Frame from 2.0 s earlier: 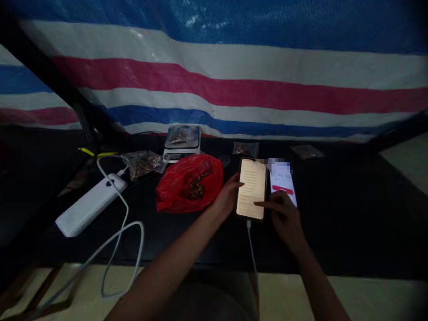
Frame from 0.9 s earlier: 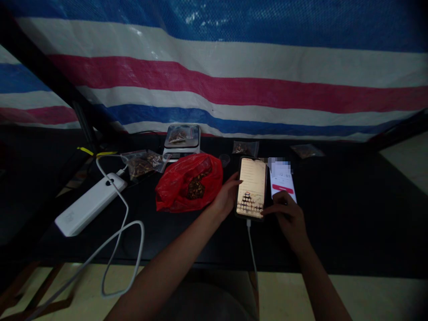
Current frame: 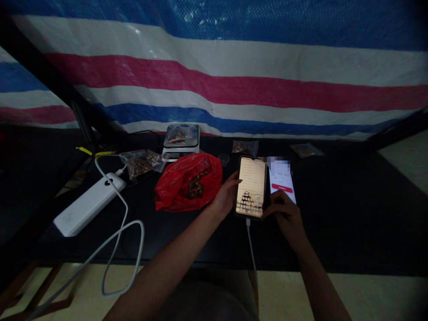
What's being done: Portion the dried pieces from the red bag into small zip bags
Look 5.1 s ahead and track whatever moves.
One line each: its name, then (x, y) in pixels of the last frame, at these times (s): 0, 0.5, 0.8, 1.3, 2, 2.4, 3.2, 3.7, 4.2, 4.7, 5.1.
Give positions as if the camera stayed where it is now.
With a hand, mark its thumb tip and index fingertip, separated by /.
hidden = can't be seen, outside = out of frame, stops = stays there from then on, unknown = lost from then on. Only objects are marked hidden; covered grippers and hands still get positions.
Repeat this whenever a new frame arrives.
right hand: (275, 212)/(263, 216) (276, 205)/(263, 206) (278, 206)/(264, 199) (280, 206)/(265, 195) (276, 202)/(266, 191) (275, 201)/(265, 190) (274, 203)/(263, 198) (257, 164)/(250, 158) (258, 194)/(271, 169) (239, 208)/(272, 176) (237, 209)/(269, 177)

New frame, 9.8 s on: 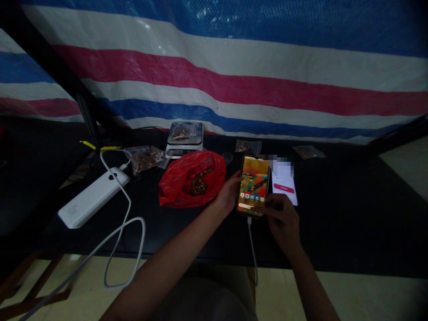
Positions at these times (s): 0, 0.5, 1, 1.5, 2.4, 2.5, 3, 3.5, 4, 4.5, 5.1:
right hand: (270, 208)/(254, 208) (273, 211)/(259, 213) (276, 207)/(262, 203) (282, 184)/(268, 163) (281, 192)/(264, 185) (278, 204)/(261, 206) (278, 207)/(262, 205) (285, 191)/(271, 175) (277, 211)/(261, 208) (274, 214)/(258, 212) (281, 212)/(265, 197)

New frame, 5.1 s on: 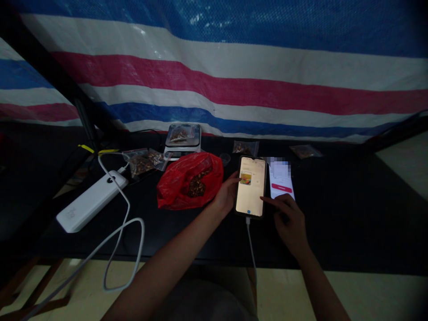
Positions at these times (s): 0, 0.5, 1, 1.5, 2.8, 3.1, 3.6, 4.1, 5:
left hand: (242, 180)/(247, 170) (241, 180)/(245, 171) (242, 180)/(246, 170) (243, 180)/(247, 170) (252, 190)/(257, 186) (252, 192)/(254, 196) (245, 186)/(246, 187) (245, 185)/(245, 187) (243, 185)/(243, 184)
right hand: (279, 212)/(263, 197) (278, 198)/(262, 179) (276, 204)/(259, 202) (278, 198)/(263, 176) (299, 188)/(290, 182) (295, 186)/(287, 180) (313, 174)/(308, 164) (300, 175)/(289, 175) (302, 175)/(292, 171)

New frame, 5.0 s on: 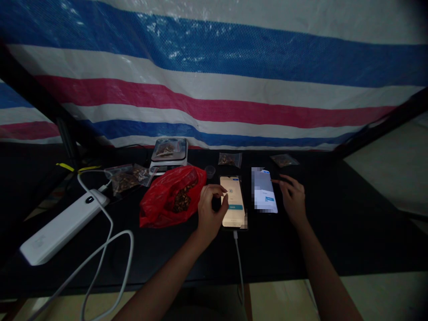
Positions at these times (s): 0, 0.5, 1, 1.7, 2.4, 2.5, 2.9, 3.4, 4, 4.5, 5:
left hand: (225, 197)/(224, 196) (231, 198)/(232, 201) (234, 200)/(233, 204) (224, 194)/(217, 189) (218, 195)/(220, 189) (218, 195)/(223, 193) (221, 195)/(225, 196) (218, 196)/(225, 196) (220, 195)/(225, 195) (214, 195)/(221, 192) (214, 196)/(222, 191)
right hand: (280, 183)/(273, 180) (284, 185)/(273, 193) (284, 185)/(274, 193) (282, 188)/(269, 187) (276, 195)/(267, 188) (286, 192)/(277, 190) (284, 192)/(274, 197) (284, 192)/(275, 197) (268, 191)/(260, 180) (256, 181)/(239, 177) (241, 183)/(235, 180)

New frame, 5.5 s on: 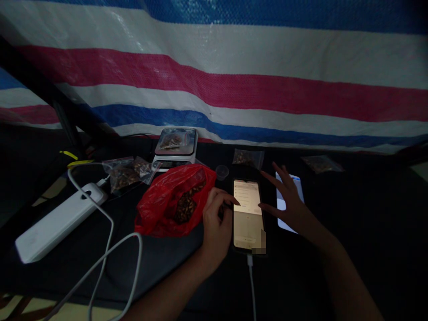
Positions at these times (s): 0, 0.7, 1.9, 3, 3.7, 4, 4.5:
black-cased phone with warm-tinted screen: (248, 216) (248, 216) (248, 216) (259, 212) (316, 211) (309, 205) (309, 205)
phone with bluish-white screen: (290, 202) (290, 202) (290, 202) (292, 195) (345, 200) (338, 190) (325, 182)
left hand: (227, 209)/(238, 206) (228, 209)/(240, 207) (230, 209)/(240, 209) (259, 245)/(253, 204) (277, 242)/(283, 216) (116, 213)/(135, 199) (114, 219)/(130, 212)
right hand: (260, 200)/(263, 173) (257, 203)/(265, 170) (256, 208)/(257, 178) (287, 220)/(323, 204) (341, 214)/(364, 189) (336, 203)/(355, 188) (327, 179)/(352, 183)

